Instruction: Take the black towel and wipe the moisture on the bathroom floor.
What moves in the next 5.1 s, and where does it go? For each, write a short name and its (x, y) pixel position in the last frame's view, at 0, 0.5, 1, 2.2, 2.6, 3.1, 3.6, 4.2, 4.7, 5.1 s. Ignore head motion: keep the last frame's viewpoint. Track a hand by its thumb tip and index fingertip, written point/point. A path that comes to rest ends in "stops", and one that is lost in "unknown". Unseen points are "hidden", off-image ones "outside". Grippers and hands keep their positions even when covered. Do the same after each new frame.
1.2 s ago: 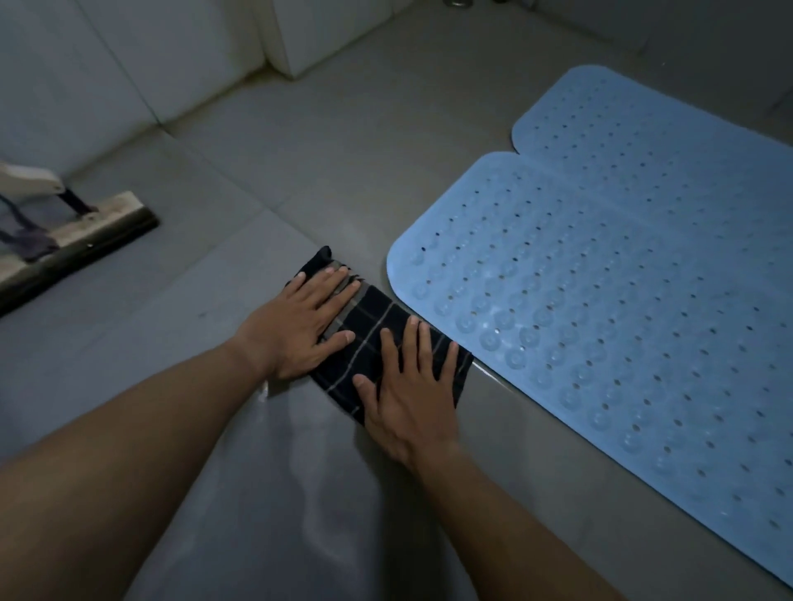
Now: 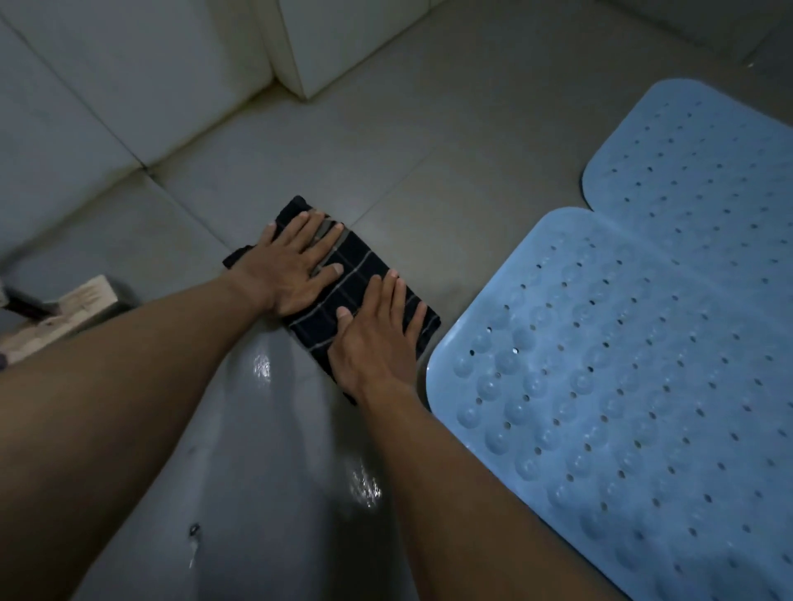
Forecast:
black checked towel: (335, 292) (339, 268) (384, 203) (419, 174) (419, 170) (460, 158) (502, 130) (542, 100) (562, 80) (571, 74)
left hand: (339, 265)/(337, 221) (339, 251)/(334, 209) (384, 189)/(380, 151) (414, 160)/(412, 126) (418, 159)/(417, 124) (465, 142)/(461, 110) (506, 114)/(501, 86) (545, 85)/(539, 57) (566, 64)/(561, 37) (570, 64)/(563, 40)
right hand: (347, 305)/(381, 272) (345, 303)/(383, 276) (399, 212)/(434, 186) (429, 193)/(461, 174) (442, 183)/(471, 168) (485, 170)/(517, 159) (529, 132)/(558, 120) (570, 97)/(597, 83) (590, 73)/(617, 62) (602, 50)/(619, 62)

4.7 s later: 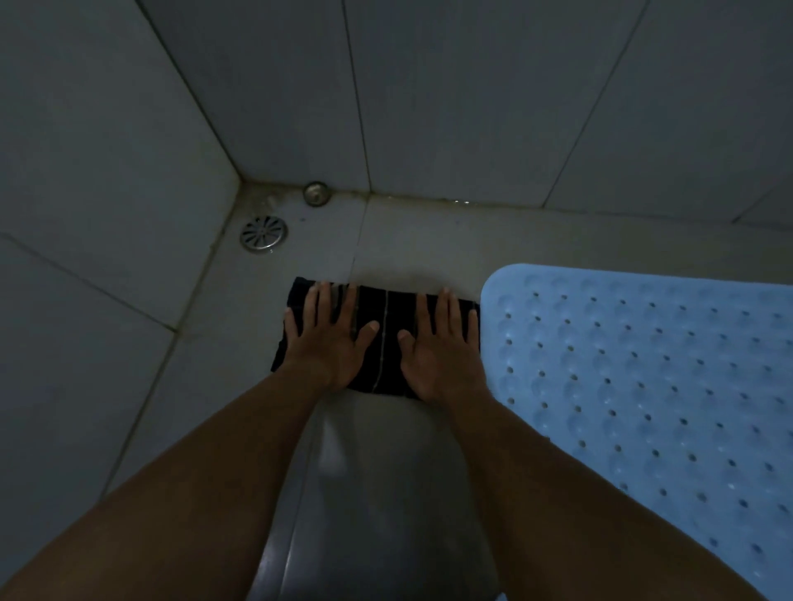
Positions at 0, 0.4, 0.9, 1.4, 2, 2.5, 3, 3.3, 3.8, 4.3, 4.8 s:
black checked towel: (379, 340) (385, 332) (392, 281) (401, 256) (458, 28) hidden hidden hidden hidden hidden hidden
left hand: (373, 322)/(348, 283) (377, 314)/(353, 280) (387, 266)/(365, 234) (369, 235)/(370, 209) outside unknown
right hand: (406, 329)/(426, 290) (404, 319)/(427, 287) (414, 275)/(434, 243) (438, 238)/(441, 228) outside unknown

